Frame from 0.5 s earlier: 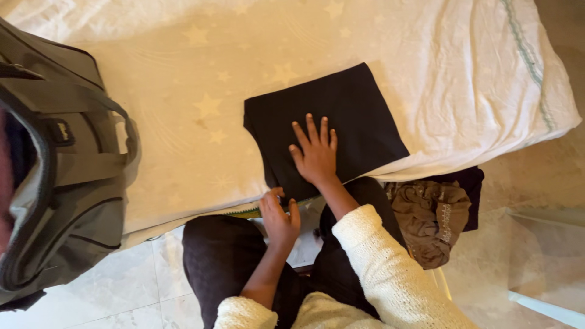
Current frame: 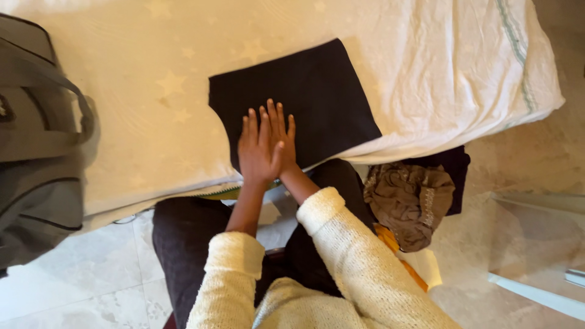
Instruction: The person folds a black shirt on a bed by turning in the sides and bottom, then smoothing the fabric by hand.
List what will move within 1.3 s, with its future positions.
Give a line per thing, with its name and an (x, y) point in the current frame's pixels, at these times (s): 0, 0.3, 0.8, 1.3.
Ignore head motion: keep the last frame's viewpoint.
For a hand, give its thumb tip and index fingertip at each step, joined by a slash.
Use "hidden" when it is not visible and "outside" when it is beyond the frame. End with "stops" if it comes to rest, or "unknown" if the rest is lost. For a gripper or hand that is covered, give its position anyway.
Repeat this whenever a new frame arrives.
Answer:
right hand: (251, 135)/(261, 108) (291, 119)/(308, 99) (384, 110)/(385, 95) (330, 126)/(350, 105)

